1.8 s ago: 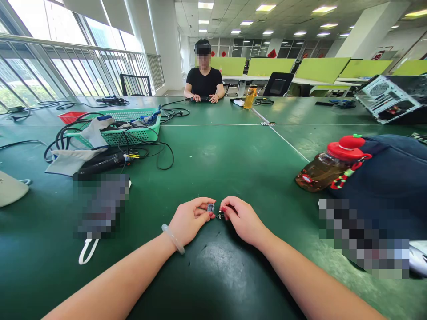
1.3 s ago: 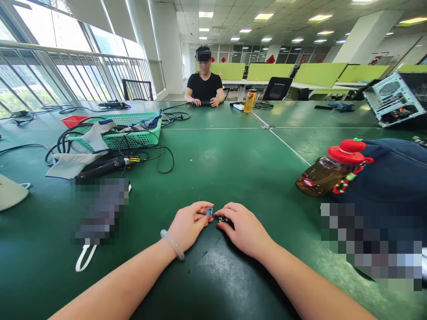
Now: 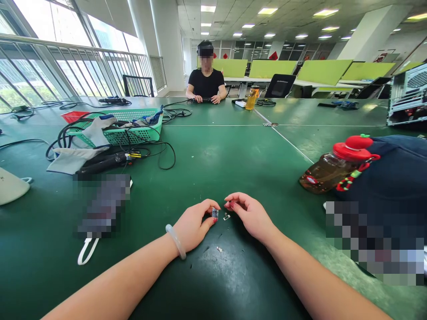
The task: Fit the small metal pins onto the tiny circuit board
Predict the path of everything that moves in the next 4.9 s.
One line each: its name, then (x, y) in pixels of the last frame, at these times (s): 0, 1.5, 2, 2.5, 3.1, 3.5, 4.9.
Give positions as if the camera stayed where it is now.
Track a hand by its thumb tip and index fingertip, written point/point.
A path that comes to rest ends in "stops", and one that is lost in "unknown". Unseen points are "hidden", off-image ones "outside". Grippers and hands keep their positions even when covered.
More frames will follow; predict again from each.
tiny blue circuit board: (215, 213) (216, 208) (216, 210) (213, 215) (205, 201) (210, 204) (211, 205)
left hand: (214, 218)/(220, 212) (215, 214)/(220, 202) (215, 215)/(222, 204) (217, 222)/(225, 207) (207, 203)/(214, 199) (210, 208)/(216, 203) (212, 210)/(212, 204)
right hand: (229, 204)/(225, 202) (223, 211)/(222, 199) (224, 211)/(219, 196) (222, 215)/(214, 198) (219, 223)/(220, 225) (221, 215)/(220, 220) (220, 257)/(225, 248)

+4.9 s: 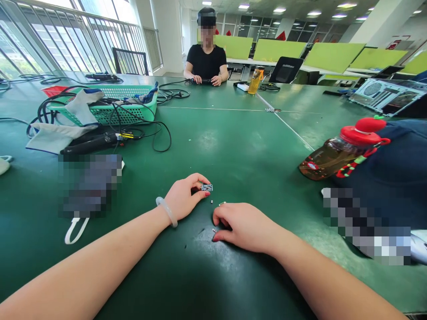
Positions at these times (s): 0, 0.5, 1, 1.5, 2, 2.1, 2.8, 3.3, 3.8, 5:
tiny blue circuit board: (207, 188) (211, 194) (211, 199) (208, 185) (208, 187) (209, 189) (210, 190) (212, 193) stops
left hand: (208, 192)/(208, 186) (213, 200)/(213, 191) (215, 207)/(215, 198) (211, 189)/(209, 182) (211, 194)/(207, 188) (213, 196)/(209, 189) (215, 196)/(210, 189) (215, 199)/(212, 191) stops
right hand: (214, 237)/(220, 229) (220, 199)/(218, 202) (219, 199)/(215, 202) (216, 203)/(213, 199) (218, 194)/(218, 196) (220, 192)/(219, 194) (221, 203)/(220, 194) (219, 200)/(221, 203) (224, 203)/(224, 205) (221, 193)/(216, 193)

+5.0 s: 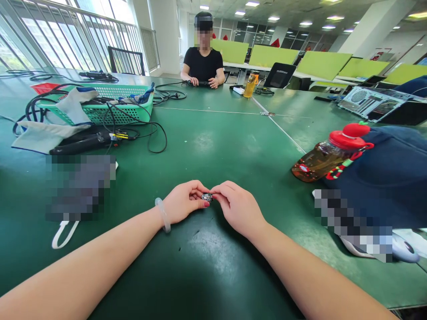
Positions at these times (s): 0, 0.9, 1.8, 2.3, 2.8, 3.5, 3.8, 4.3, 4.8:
left hand: (210, 204)/(209, 195) (205, 194)/(210, 186) (141, 173)/(146, 171) (143, 165)/(150, 162) (206, 191)/(213, 191) (207, 196)/(210, 188) (209, 202)/(212, 190) (201, 198)/(210, 189) (203, 199)/(211, 189)
right hand: (216, 195)/(211, 195) (204, 198)/(209, 197) (216, 195)/(212, 192) (215, 197)/(211, 194) (209, 207)/(206, 201) (212, 201)/(211, 201) (214, 199)/(212, 198) (219, 202)/(216, 196) (218, 205)/(213, 192)

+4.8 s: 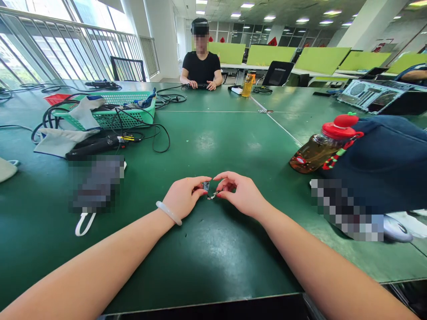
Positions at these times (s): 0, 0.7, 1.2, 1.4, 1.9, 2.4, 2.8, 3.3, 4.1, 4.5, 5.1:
small metal pin: hidden (220, 191) (216, 204) stops
small metal pin: (211, 197) (211, 197) hidden hidden hidden (209, 196) (212, 189) hidden hidden hidden hidden
left hand: (205, 190)/(212, 181) (204, 191)/(212, 182) (210, 195)/(215, 185) (211, 196)/(216, 187) (208, 199)/(218, 188) (203, 190)/(207, 184) (210, 194)/(207, 186) (213, 196)/(208, 188) (206, 192)/(205, 187) (211, 198)/(207, 192) (211, 196)/(206, 191)
right hand: (219, 195)/(214, 183) (224, 191)/(219, 183) (216, 191)/(215, 178) (216, 192)/(214, 179) (216, 195)/(209, 180) (216, 194)/(214, 199) (217, 188)/(216, 191) (211, 191)/(214, 192) (210, 196)/(210, 198) (219, 191)/(217, 195) (217, 192)/(214, 195)

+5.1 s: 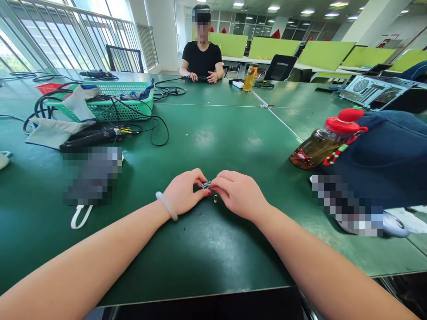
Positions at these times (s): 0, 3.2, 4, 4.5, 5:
small metal pin: (216, 198) (216, 198) (213, 201) (212, 200) (212, 189)
left hand: (211, 190)/(205, 185) (210, 186)/(200, 180) (209, 187)/(200, 180) (210, 193)/(203, 186) (214, 200)/(208, 192)
right hand: (216, 186)/(214, 189) (292, 218)/(290, 205) (218, 202)/(219, 203) (217, 197)/(220, 200) (215, 189)/(215, 192)

